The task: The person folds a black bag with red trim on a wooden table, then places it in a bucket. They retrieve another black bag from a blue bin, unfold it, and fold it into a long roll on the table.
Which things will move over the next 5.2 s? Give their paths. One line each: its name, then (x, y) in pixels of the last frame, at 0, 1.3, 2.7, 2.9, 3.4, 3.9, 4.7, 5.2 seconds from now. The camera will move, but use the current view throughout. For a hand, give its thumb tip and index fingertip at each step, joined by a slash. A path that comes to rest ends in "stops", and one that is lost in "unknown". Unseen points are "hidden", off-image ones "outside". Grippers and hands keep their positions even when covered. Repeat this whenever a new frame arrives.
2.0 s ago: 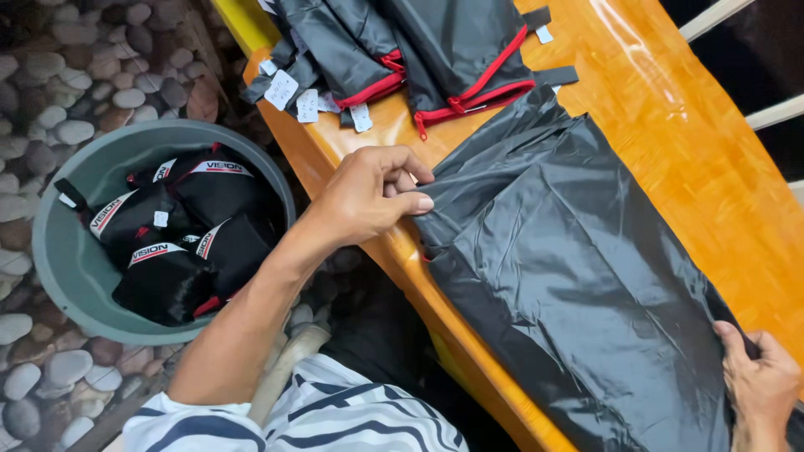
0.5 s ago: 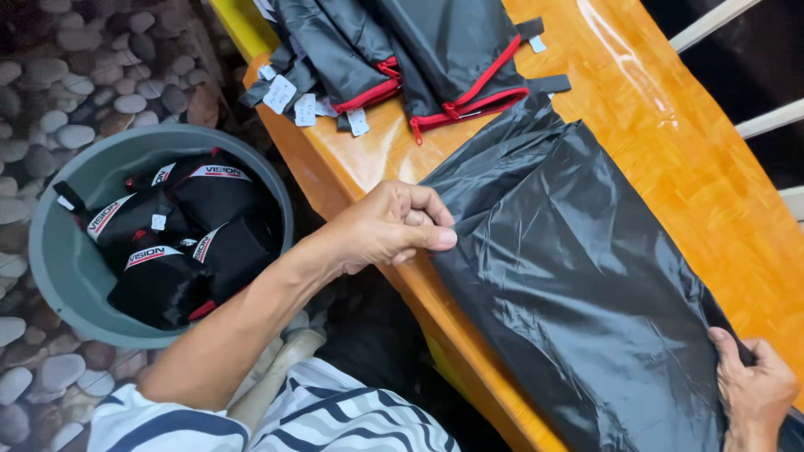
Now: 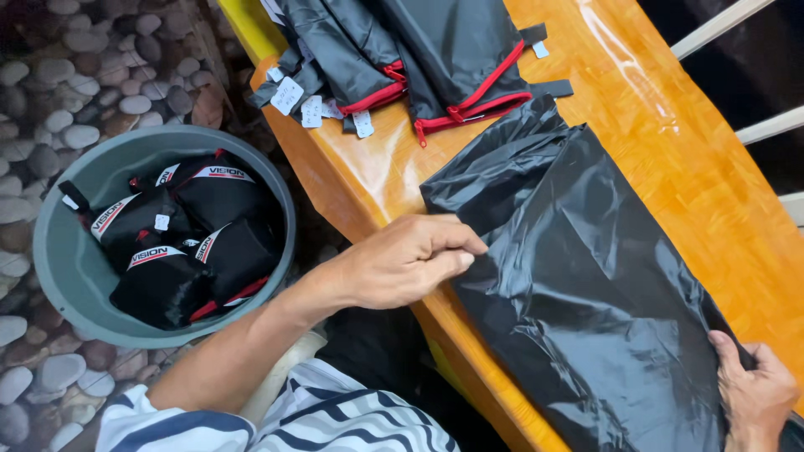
large black nylon bag with red trim: (616, 326) (621, 331) (656, 336) (656, 333) (624, 334) (635, 337) (639, 338) (646, 340)
left hand: (468, 256)/(483, 262) (468, 257)/(457, 246) (503, 178)/(457, 195) (519, 179)/(499, 168) (450, 240)/(457, 249) (444, 211)/(462, 227) (467, 232)/(455, 229) (518, 246)/(526, 245)
right hand: (718, 331)/(734, 366) (719, 331)/(728, 366) (720, 329)/(738, 371) (721, 328)/(735, 368) (714, 322)/(717, 357) (718, 331)/(728, 371) stops

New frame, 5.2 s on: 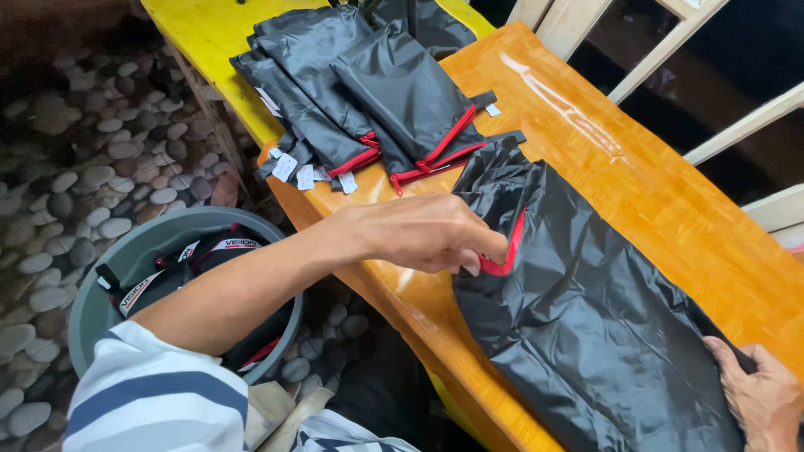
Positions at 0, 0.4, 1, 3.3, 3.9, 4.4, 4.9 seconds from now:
left hand: (469, 257)/(471, 253) (454, 234)/(423, 214) (413, 244)/(424, 253) (412, 234)/(416, 232) (427, 220)/(417, 217) (414, 211)/(409, 199) (524, 265)/(519, 209)

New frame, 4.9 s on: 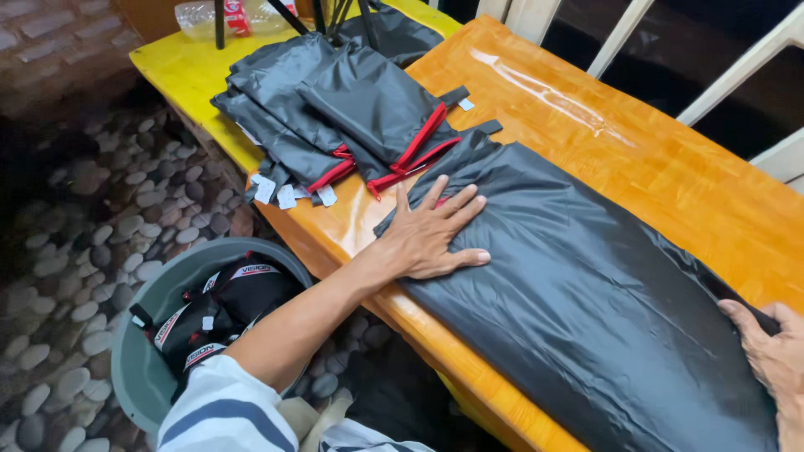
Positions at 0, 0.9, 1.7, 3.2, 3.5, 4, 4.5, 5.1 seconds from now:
large black nylon bag with red trim: (616, 314) (617, 321) (625, 330) (633, 327) (625, 326) (619, 316) (614, 315) (624, 323)
left hand: (491, 255)/(485, 198) (374, 263)/(368, 238) (434, 241)/(424, 216) (430, 244)/(411, 240) (394, 246)/(395, 236) (399, 250)/(403, 229) (385, 230)/(393, 217) (493, 173)/(483, 150)
right hand: (727, 297)/(758, 334) (711, 288)/(720, 313) (718, 297)/(752, 337) (724, 294)/(749, 330) (719, 293)/(748, 328) (714, 290)/(744, 325) (712, 288)/(746, 328) (717, 296)/(751, 330)

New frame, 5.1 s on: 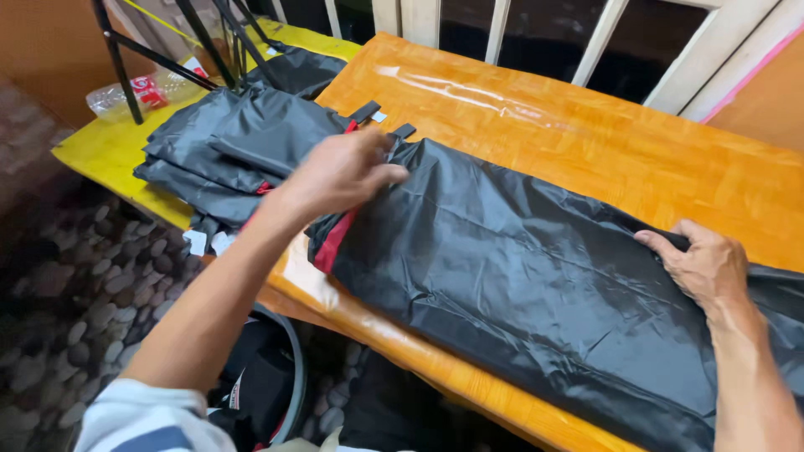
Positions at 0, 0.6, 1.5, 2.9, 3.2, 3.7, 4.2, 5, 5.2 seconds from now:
large black nylon bag with red trim: (559, 279) (598, 327) (677, 182) (562, 261) (570, 267) (562, 259) (553, 255) stops
left hand: (400, 175)/(389, 157) (478, 212)/(495, 182) (486, 88)/(476, 62) (414, 309)/(429, 281) (395, 139)/(390, 150) (409, 136)/(404, 126) (409, 164)/(404, 154) (397, 152)/(377, 137) (396, 158)/(381, 143)
right hand: (641, 233)/(679, 256) (669, 259)/(676, 251) outside (562, 236)/(570, 198) (566, 244)/(574, 205) stops

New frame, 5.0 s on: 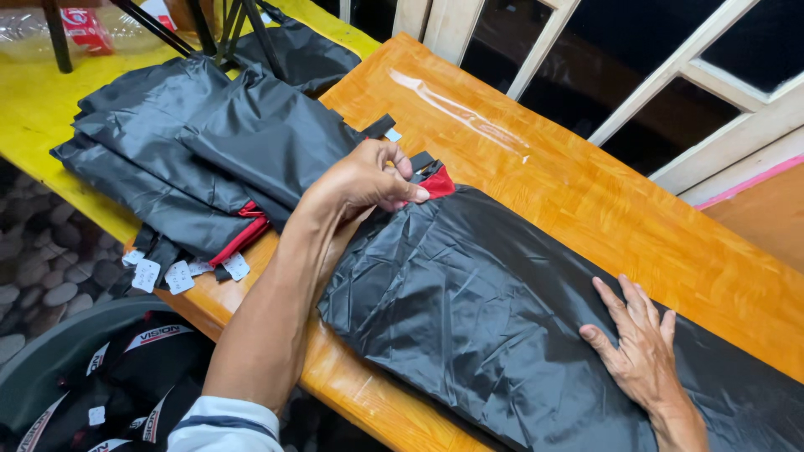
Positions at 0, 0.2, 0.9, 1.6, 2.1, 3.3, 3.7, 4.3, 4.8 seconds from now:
large black nylon bag with red trim: (578, 352) (580, 353) (575, 351) (580, 356) (583, 361) (591, 359) (627, 392) (605, 383) (620, 406)
left hand: (427, 198)/(404, 173) (423, 204)/(410, 184) (433, 223)/(415, 188) (410, 178)/(406, 169) (415, 234)/(410, 216) (412, 224)/(399, 206) (450, 227)/(461, 191) (505, 246)/(452, 198) (586, 371)/(600, 307)
right hand: (585, 327)/(595, 283) (584, 328)/(594, 283) (583, 327)/(593, 282) (583, 326)/(593, 283) (582, 325)/(592, 282) (585, 325)/(597, 284) (583, 327)/(600, 284) (586, 328)/(601, 283) (603, 348)/(628, 300)

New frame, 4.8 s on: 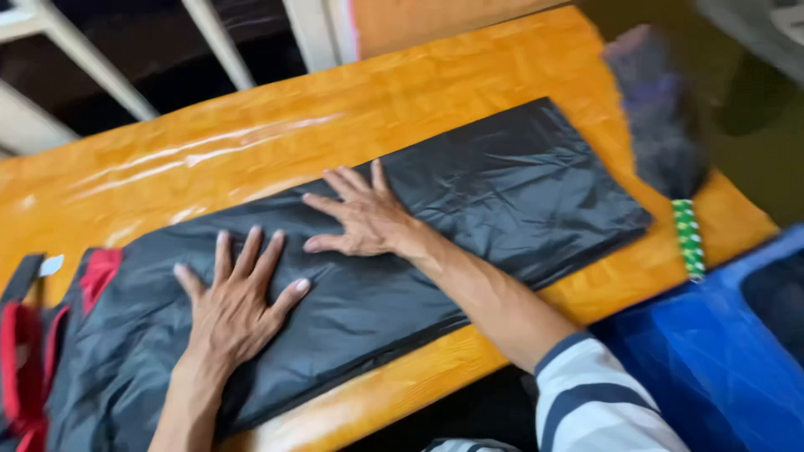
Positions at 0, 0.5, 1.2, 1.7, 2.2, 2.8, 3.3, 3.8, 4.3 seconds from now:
large black nylon bag with red trim: (358, 266) (332, 261) (347, 272) (349, 270) (337, 267) (331, 307) (344, 308) (343, 309) (371, 297)
left hand: (297, 283)/(270, 231) (305, 299)/(267, 243) (292, 311)/(279, 262) (363, 353)/(325, 283) (361, 361)/(342, 294) (371, 376)/(343, 307) (361, 371)/(368, 349) (333, 375)/(340, 367) (342, 332)/(348, 302)
right hand: (305, 250)/(299, 197) (417, 227)/(419, 177) (495, 239)/(514, 190) (314, 223)/(298, 186) (299, 225)/(297, 205) (321, 291)/(333, 296) (360, 317)/(349, 317) (361, 326)/(372, 338) (360, 340)/(376, 334)

